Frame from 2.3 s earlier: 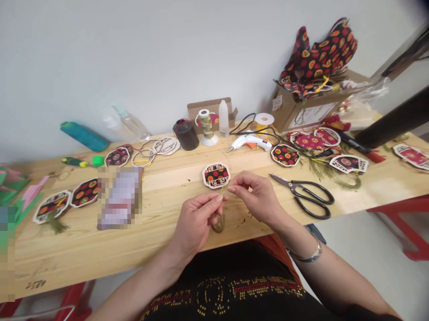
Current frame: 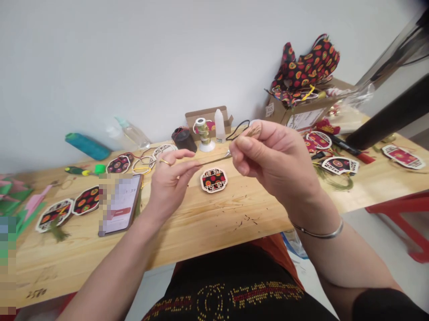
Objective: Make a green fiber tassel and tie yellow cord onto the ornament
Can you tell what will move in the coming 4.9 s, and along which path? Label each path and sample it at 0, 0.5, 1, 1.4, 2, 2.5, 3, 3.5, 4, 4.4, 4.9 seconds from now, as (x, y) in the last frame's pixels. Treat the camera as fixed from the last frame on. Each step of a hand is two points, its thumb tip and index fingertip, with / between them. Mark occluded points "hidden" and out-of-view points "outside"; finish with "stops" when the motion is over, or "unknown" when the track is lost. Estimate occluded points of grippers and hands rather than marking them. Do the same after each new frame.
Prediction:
green fiber tassel: (216, 160) (220, 173) (221, 204) (222, 214) (219, 220) (216, 224) (209, 226) (209, 233) (213, 230) stops
black-handled scissors: (295, 193) (295, 193) (295, 193) (295, 193) (295, 193) (295, 193) (295, 193) (296, 193) (259, 218) (249, 220) (244, 218)
left hand: (197, 168)/(205, 163) (224, 203)/(237, 212) (229, 208)/(229, 216) (223, 204)/(228, 210) (219, 204)/(224, 205) (219, 203)/(222, 206) (212, 202)/(214, 208) (212, 203)/(217, 208) (214, 204)/(219, 208) (216, 208)/(221, 212) (216, 208)/(220, 215)
right hand: (234, 138)/(245, 151) (220, 173)/(228, 179) (230, 223)/(225, 232) (233, 239)/(228, 250) (232, 273)/(226, 284) (230, 285)/(229, 297) (284, 208)/(277, 205) (304, 201)/(300, 193) (255, 240)/(258, 226) (242, 240)/(252, 233) (237, 234)/(247, 230)

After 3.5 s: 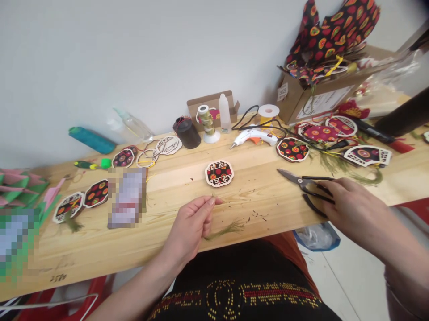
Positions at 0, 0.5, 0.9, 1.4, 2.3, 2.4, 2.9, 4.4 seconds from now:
green fiber tassel: (214, 230) (218, 228) (216, 224) (216, 225) (212, 231) (212, 231) (216, 217) (225, 218)
black-handled scissors: (312, 188) (269, 219) (258, 219) (252, 216) (296, 224) (303, 204) (303, 184) (303, 184)
left hand: (217, 199)/(222, 203) (219, 200)/(224, 203) (221, 204)/(227, 209) (221, 205)/(226, 212) (206, 193)/(210, 194) (206, 192)/(213, 193) (191, 187)/(230, 188) (232, 210)/(235, 216)
right hand: (321, 197)/(316, 187) (264, 240)/(267, 224) (250, 239)/(261, 232) (244, 232)/(255, 228) (298, 229)/(304, 227) (306, 210)/(310, 210) (241, 214)/(235, 200) (230, 203)/(235, 209)

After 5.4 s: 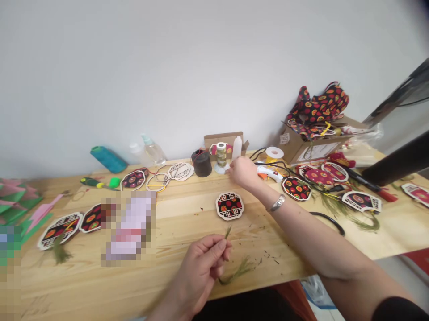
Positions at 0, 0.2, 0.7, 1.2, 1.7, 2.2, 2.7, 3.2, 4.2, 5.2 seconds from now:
green fiber tassel: (225, 259) (221, 257) (219, 259) (231, 253) (235, 250) (235, 248) (232, 246) (234, 245) (235, 244) (238, 250)
left hand: (228, 240)/(231, 247) (224, 240)/(228, 247) (222, 240)/(226, 247) (235, 234)/(236, 236) (236, 230)/(238, 231) (235, 229)/(236, 231) (233, 226)/(234, 229) (237, 229)/(238, 231) (239, 235)/(242, 236) (245, 239)/(248, 246)
right hand: (228, 170)/(230, 170) (228, 165)/(229, 169) (248, 54)/(252, 62) (252, 215)/(254, 224) (248, 244)/(246, 252) (250, 247)/(250, 258) (253, 245)/(250, 253) (246, 237)/(241, 226) (248, 229)/(247, 230) (243, 228)/(245, 232)

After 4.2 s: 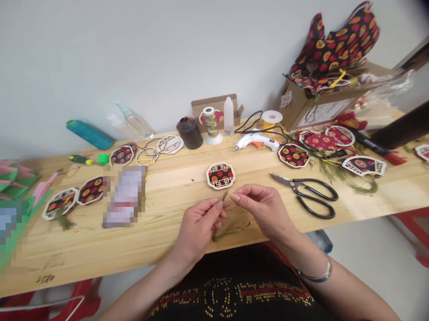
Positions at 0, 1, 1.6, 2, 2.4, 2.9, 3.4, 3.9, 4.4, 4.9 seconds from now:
green fiber tassel: (220, 210) (221, 216) (225, 212) (224, 219) (224, 221) (217, 212) (204, 197) (167, 187) (226, 195) (217, 206)
left hand: (224, 203)/(227, 203) (228, 206)/(231, 212) (231, 207)/(232, 215) (234, 208)/(233, 220) (234, 210)/(238, 213) (213, 198)/(217, 195) (203, 192)/(205, 191) (183, 191)/(179, 192) (137, 183)/(140, 176) (221, 191)/(229, 194)
right hand: (231, 197)/(230, 198) (227, 196)/(229, 200) (229, 206)/(223, 202) (229, 203)/(237, 209) (226, 203)/(234, 208) (218, 189)/(205, 180) (211, 200)/(204, 208) (232, 183)/(231, 185) (228, 188)/(227, 194) (221, 191)/(225, 205)

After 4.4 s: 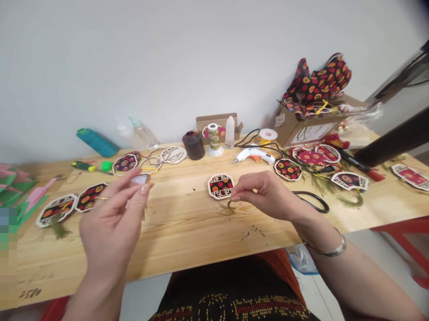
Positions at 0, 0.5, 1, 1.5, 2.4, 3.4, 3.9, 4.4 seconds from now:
green fiber tassel: (230, 203) (221, 213) (211, 232) (209, 234) (205, 229) (201, 229) (195, 229) (189, 227)
left hand: (150, 189)/(153, 183) (225, 199)/(232, 202) (220, 207)/(224, 210) (214, 212)/(217, 215) (209, 205)/(212, 207) (202, 209)/(205, 210) (196, 209)/(200, 212) (192, 208)/(197, 210)
right hand: (231, 197)/(231, 203) (225, 199)/(228, 213) (220, 197)/(222, 206) (222, 173)/(223, 183) (206, 104)/(203, 108) (190, 47)/(177, 43) (204, 132)/(203, 125) (204, 136)/(187, 133)

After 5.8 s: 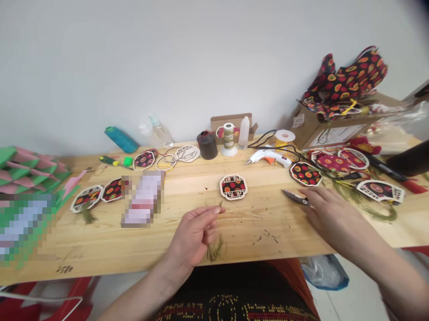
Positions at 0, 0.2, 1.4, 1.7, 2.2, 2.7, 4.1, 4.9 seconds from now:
green fiber tassel: (215, 237) (216, 236) (219, 243) (220, 245) (219, 246) (215, 240) (227, 237) (224, 234)
black-handled scissors: (306, 203) (313, 209) (265, 247) (262, 244) (262, 241) (280, 277) (324, 220) (324, 220)
left hand: (223, 209)/(223, 210) (223, 209)/(223, 211) (225, 222)/(228, 222) (228, 224)/(234, 222) (229, 225)/(232, 225) (217, 211)/(217, 212) (229, 223)/(227, 243) (220, 227)/(235, 220)
right hand: (302, 203)/(295, 194) (317, 222)/(314, 208) (257, 265)/(270, 263) (261, 255)/(265, 262) (256, 248)/(255, 262) outside/(290, 288) (233, 222)/(232, 223) (238, 213)/(243, 224)

